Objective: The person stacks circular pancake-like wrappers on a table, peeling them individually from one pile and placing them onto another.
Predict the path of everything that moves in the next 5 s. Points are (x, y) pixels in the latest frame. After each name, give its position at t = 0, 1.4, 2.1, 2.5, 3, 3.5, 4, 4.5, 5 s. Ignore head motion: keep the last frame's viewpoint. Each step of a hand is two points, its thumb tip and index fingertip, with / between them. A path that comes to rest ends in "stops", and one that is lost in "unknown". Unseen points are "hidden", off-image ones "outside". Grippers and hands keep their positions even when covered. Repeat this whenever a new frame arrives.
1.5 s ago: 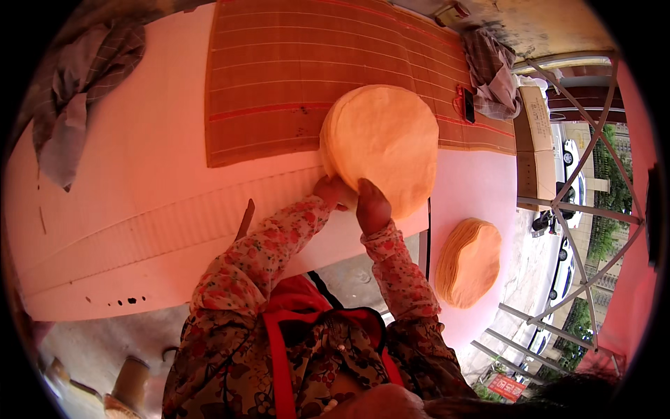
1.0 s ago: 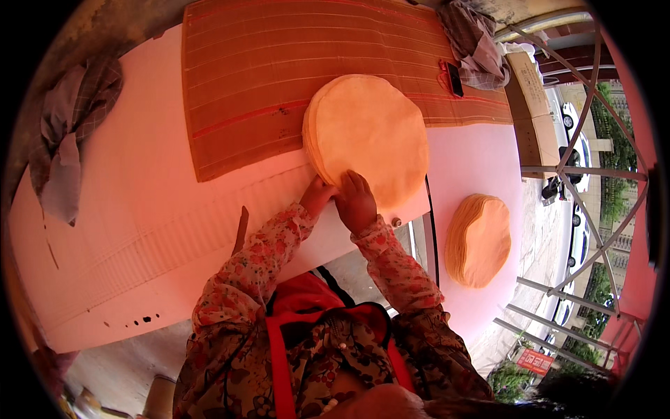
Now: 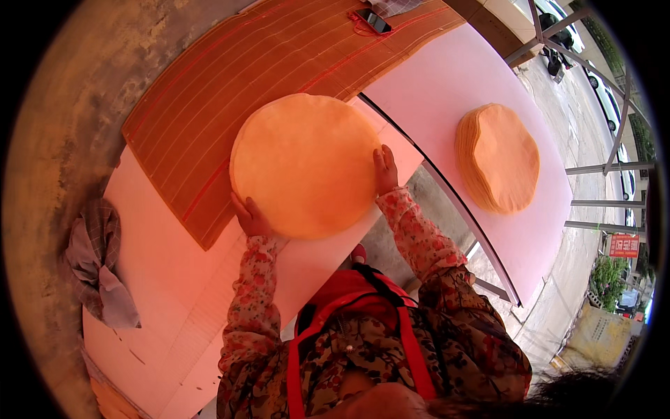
stack of round yellow wrappers: (307, 166) (307, 165) (290, 166) (281, 160) (286, 170) (311, 169) (310, 165) (313, 166) (316, 165)
left hand: (246, 197)/(234, 192) (247, 190)/(234, 186) (273, 179)/(279, 173) (266, 165)/(273, 159) (261, 201)/(267, 193) (300, 209)/(303, 204) (290, 203)/(284, 199) (274, 189)/(251, 182) (254, 168)/(249, 161)
right hand: (376, 151)/(379, 145) (377, 156)/(381, 146) (392, 200)/(372, 212) (387, 198)/(361, 209) (371, 139)/(362, 129) (398, 167)/(395, 153) (390, 169)/(389, 158) (385, 178)/(395, 168) (367, 229)/(370, 222)

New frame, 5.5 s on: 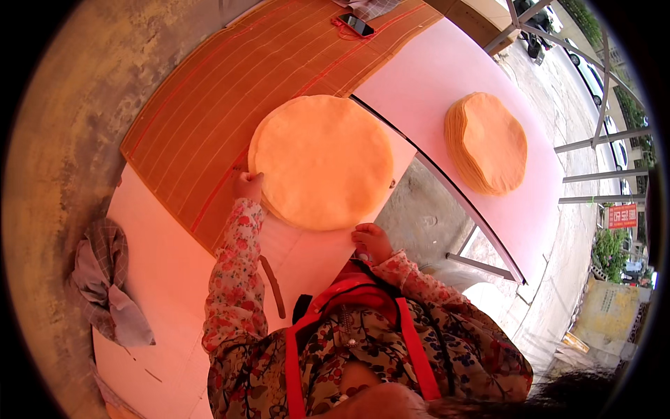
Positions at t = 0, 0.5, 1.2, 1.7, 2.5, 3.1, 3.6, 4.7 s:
single thin round wrapper: hidden hidden (311, 167) (310, 167) (389, 125) (310, 165) (306, 167) hidden
left hand: (261, 172)/(255, 180) (251, 169)/(245, 171) (240, 175)/(241, 169) (236, 176)/(239, 177) (233, 177)/(236, 174) (240, 180)/(249, 177) (241, 181)/(242, 184) (245, 180)/(244, 184)
right hand: (356, 234)/(356, 229) (346, 238)/(345, 234) (386, 170)/(389, 172) (381, 160)/(380, 166) (394, 23)/(388, 29) (379, 150)/(376, 156) (380, 158)/(383, 160) (450, 77)/(444, 80)

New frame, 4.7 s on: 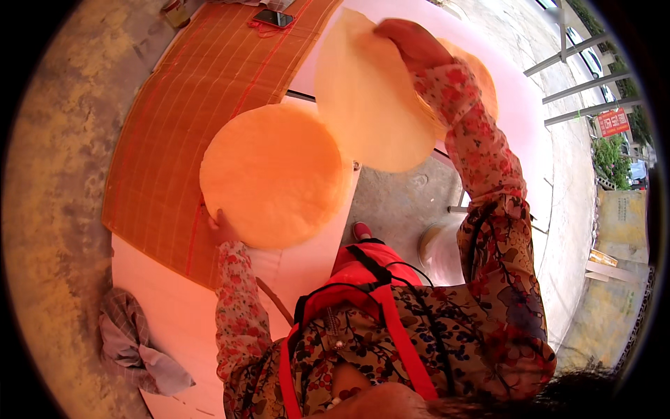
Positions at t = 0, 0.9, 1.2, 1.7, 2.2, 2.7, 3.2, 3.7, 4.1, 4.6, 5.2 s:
stack of round yellow wrappers: (274, 176) (274, 176) (274, 176) (274, 176) (274, 176) (274, 176) (271, 174) (290, 207) (290, 206) (292, 205) (296, 204)
single thin round wrapper: (372, 96) (268, 170) (267, 173) (267, 173) hidden hidden hidden hidden hidden hidden hidden
single thin round wrapper: hidden hidden hidden (333, 138) (249, 108) (267, 173) (269, 173) hidden hidden hidden hidden
left hand: (218, 209)/(219, 212) (213, 210)/(219, 204) (215, 212)/(217, 210) (220, 212)/(222, 211) (222, 209)/(223, 207) (221, 207)/(224, 203) (225, 214)/(225, 207) (260, 267)/(258, 252) (227, 234)/(225, 223) (231, 234)/(229, 228) (232, 237)/(232, 225)
right hand: (370, 37)/(366, 42) (329, 149)/(333, 152) (334, 152)/(343, 153) (362, 104)/(366, 109) (250, 4)/(247, 14) (327, 144)/(331, 148) (347, 170)/(354, 171) (357, 202)/(350, 198) (351, 183)/(350, 177) (353, 186)/(353, 191) (357, 185)/(356, 188)

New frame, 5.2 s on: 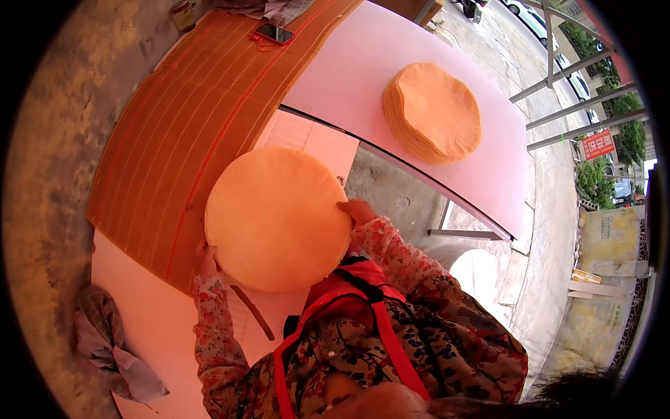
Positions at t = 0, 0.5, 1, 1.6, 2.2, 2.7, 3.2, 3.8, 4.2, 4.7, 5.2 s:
stack of round yellow wrappers: (277, 218) (386, 140) (441, 106) (436, 109) (458, 105) (465, 111) (475, 109) (475, 109) (475, 109) (475, 109) (483, 131)
thick stack of wavy yellow wrappers: (431, 113) (431, 113) (431, 113) (431, 113) (431, 113) (431, 113) (431, 113) (431, 113) (431, 113) (431, 113) (449, 135)
left hand: (213, 246)/(213, 235) (300, 130)/(295, 110) (399, 86)/(392, 77) (382, 100)/(375, 96) (380, 101)/(377, 101) (375, 99)/(378, 106) (367, 89)/(367, 94) (361, 72)/(357, 80) (362, 77)/(361, 88) (373, 80)/(372, 92) (414, 145)/(417, 154)
right hand: (339, 203)/(338, 206) (436, 133)/(430, 126) (478, 111)/(476, 108) (467, 117)/(463, 116) (471, 117)/(461, 114) (460, 120)/(454, 119) (477, 133)/(462, 128) (417, 163)/(407, 160) (386, 169)/(381, 166) (380, 170)/(379, 162) (449, 183)/(447, 177)

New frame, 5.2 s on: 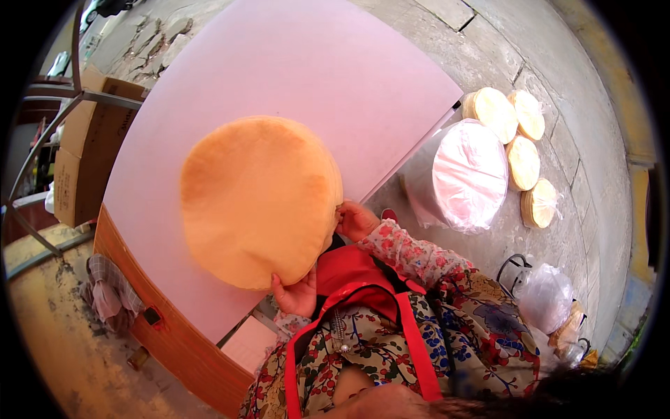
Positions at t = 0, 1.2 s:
stack of round yellow wrappers: (259, 203) (236, 207)
left hand: (272, 274)/(284, 254) (238, 243)/(225, 235)
right hand: (339, 207)/(329, 203) (356, 164)/(345, 165)

